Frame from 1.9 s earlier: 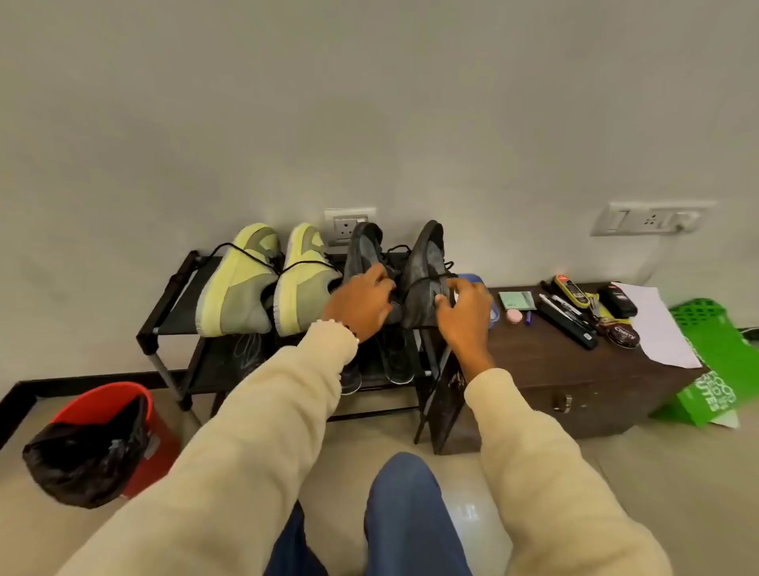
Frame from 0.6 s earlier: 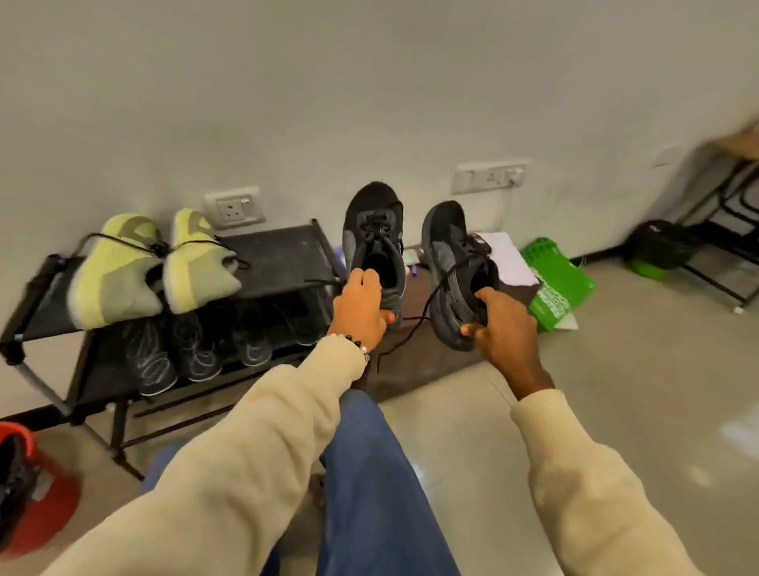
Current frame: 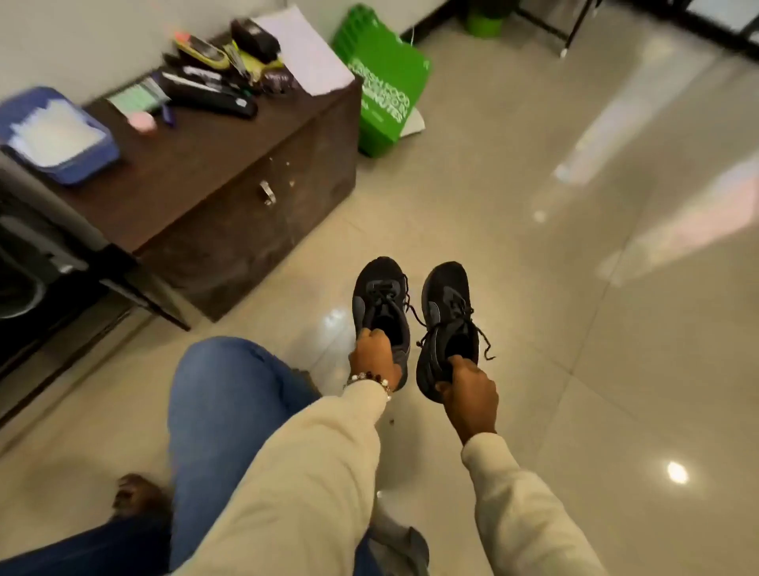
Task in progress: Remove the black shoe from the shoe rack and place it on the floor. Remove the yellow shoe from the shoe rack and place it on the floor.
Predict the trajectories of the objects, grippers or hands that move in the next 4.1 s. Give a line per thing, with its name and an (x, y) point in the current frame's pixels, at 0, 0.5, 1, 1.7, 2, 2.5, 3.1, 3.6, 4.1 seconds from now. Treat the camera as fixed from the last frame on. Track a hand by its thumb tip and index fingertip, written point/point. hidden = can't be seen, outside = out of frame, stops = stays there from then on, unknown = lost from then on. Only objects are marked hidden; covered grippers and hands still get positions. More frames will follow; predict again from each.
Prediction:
black sneaker: (381, 306) (404, 363) (403, 365) (370, 435) hidden hidden hidden hidden hidden
black sneaker: (448, 321) (442, 377) (440, 376) hidden hidden hidden hidden hidden hidden
left hand: (396, 359)/(381, 340) (397, 414)/(400, 398) (393, 418)/(390, 407) (232, 277)/(247, 273) outside outside outside unknown
right hand: (440, 382)/(447, 363) (429, 426)/(433, 421) (430, 424)/(433, 420) (304, 267)/(295, 270) (54, 261)/(38, 272) outside outside unknown

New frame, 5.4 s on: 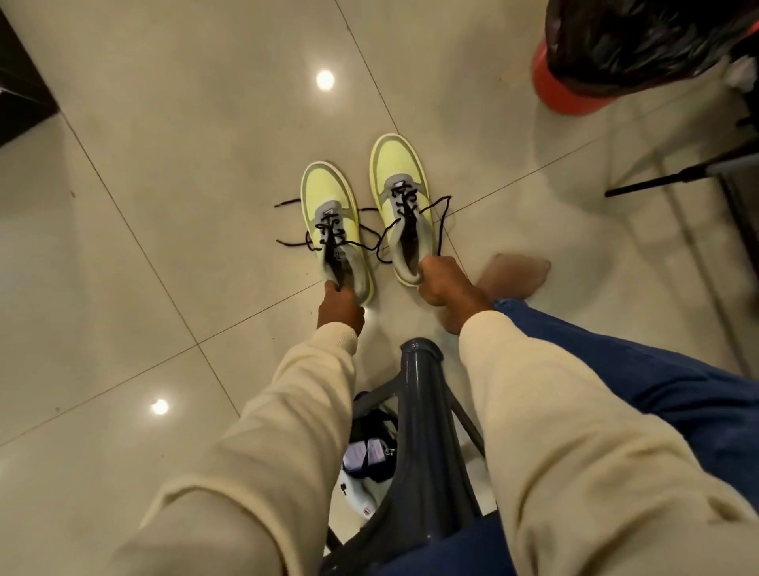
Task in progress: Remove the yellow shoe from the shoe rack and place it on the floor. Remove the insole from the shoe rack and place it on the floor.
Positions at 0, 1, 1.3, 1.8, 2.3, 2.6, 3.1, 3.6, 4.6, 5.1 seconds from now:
yellow and grey sneaker: (403, 207) (404, 178) stops
black insole with white scribbles: outside outside outside outside outside outside hidden outside (705, 562) (704, 556)
left hand: (357, 310)/(345, 298) outside outside outside outside outside outside outside (661, 542)/(676, 541) (667, 537)/(659, 520)
right hand: (420, 284)/(424, 272) outside outside outside outside outside outside outside outside outside/(632, 575)

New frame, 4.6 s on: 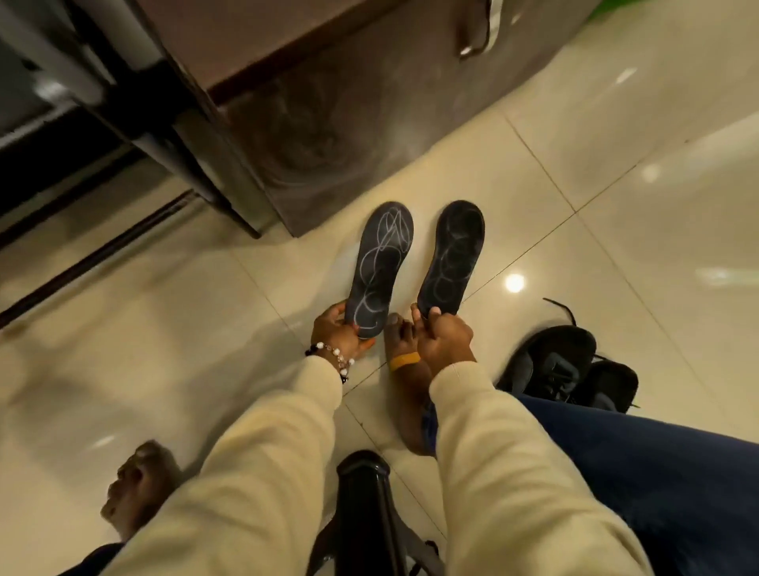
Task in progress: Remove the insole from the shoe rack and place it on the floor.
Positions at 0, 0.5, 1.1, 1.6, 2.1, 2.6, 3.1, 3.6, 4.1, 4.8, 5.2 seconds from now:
black insole with faint circles: (452, 258) (463, 258) (448, 289) stops
left hand: (365, 323)/(362, 304) (344, 337)/(345, 324) outside/(51, 478) outside outside outside unknown
right hand: (443, 317)/(427, 308) (432, 330)/(430, 326) (199, 446)/(181, 435) outside outside outside unknown

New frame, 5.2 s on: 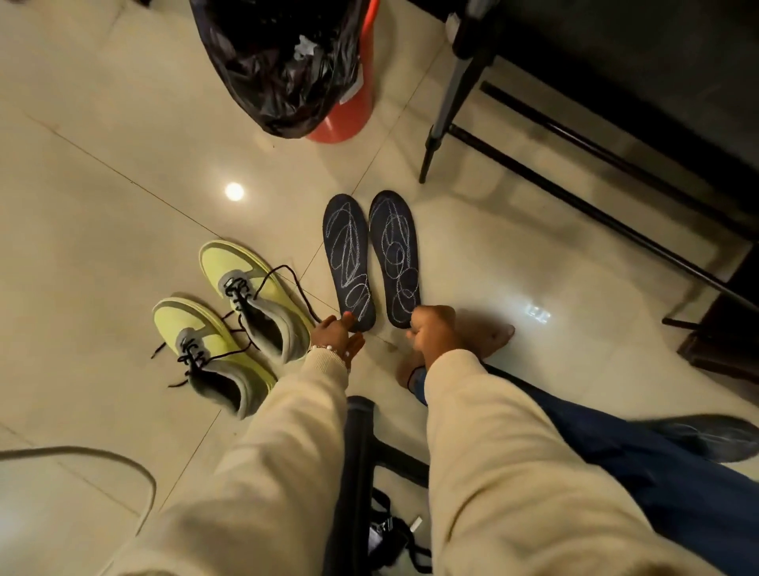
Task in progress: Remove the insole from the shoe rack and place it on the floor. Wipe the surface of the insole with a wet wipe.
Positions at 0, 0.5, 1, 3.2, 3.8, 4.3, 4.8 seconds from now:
black insole with white zigzag scribbles: (349, 260) (344, 219) (344, 219) (344, 219) (344, 219) (344, 219) hidden
left hand: (352, 315)/(344, 316) (383, 261)/(394, 252) outside outside outside outside outside

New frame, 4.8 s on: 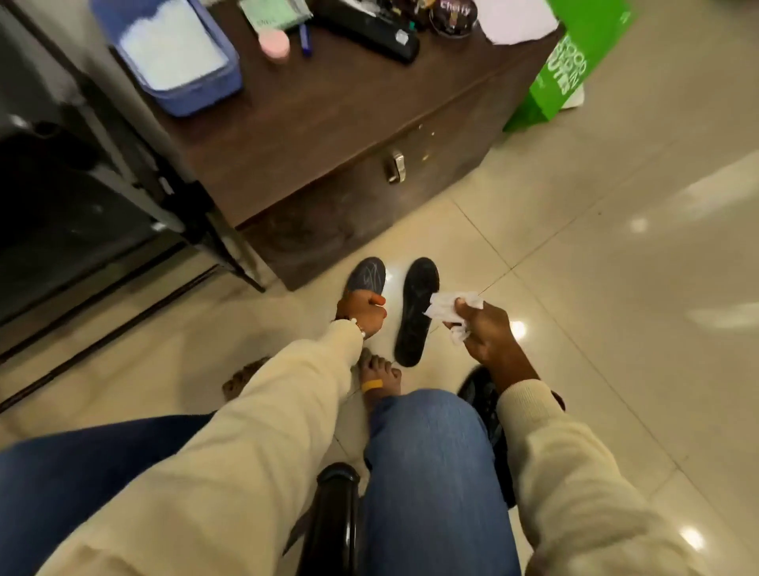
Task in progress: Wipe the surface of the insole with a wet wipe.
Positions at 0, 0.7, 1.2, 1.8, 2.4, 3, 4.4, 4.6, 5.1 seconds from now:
black insole with faint circles: (415, 310) (416, 307) (438, 260) (333, 168) (292, 120) (283, 130) (281, 133) (277, 129) (283, 125)
white wet wipe: (452, 311) (427, 350) (454, 315) (374, 192) (279, 164) (282, 187) (278, 200) (276, 195) (237, 196)
left hand: (385, 318)/(388, 310) (398, 349)/(396, 333) (398, 308)/(407, 284) (262, 199)/(269, 181) (219, 167)/(227, 147) (257, 205)/(225, 158) (259, 204)/(222, 154) (260, 203)/(221, 156) (256, 208)/(227, 168)
right hand: (456, 304)/(448, 306) (428, 347)/(421, 347) (463, 310)/(455, 314) (348, 178)/(366, 162) (266, 167)/(269, 154) (298, 198)/(276, 182) (282, 199)/(262, 200) (266, 183)/(254, 180) (240, 202)/(225, 191)

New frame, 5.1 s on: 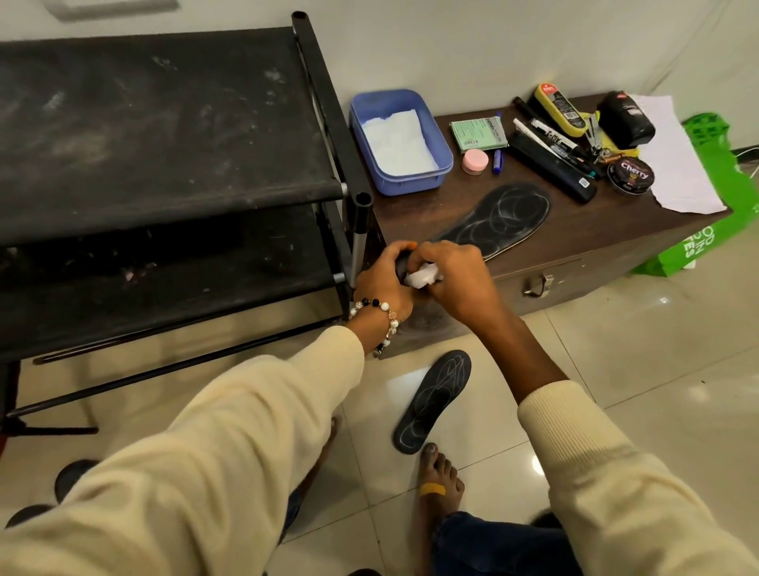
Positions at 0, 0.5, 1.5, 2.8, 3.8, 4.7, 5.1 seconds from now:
black insole with faint circles: (484, 229) (484, 224) (488, 226) (480, 230) (492, 225) (499, 221) (500, 221)
white wet wipe: (422, 276) (421, 260) (426, 259) (471, 270) (432, 264) (448, 241) (453, 248)
right hand: (423, 281)/(414, 268) (427, 264)/(422, 256) (424, 257)/(413, 241) (476, 261)/(466, 252) (426, 262)/(419, 246) (452, 243)/(445, 225) (453, 249)/(445, 229)

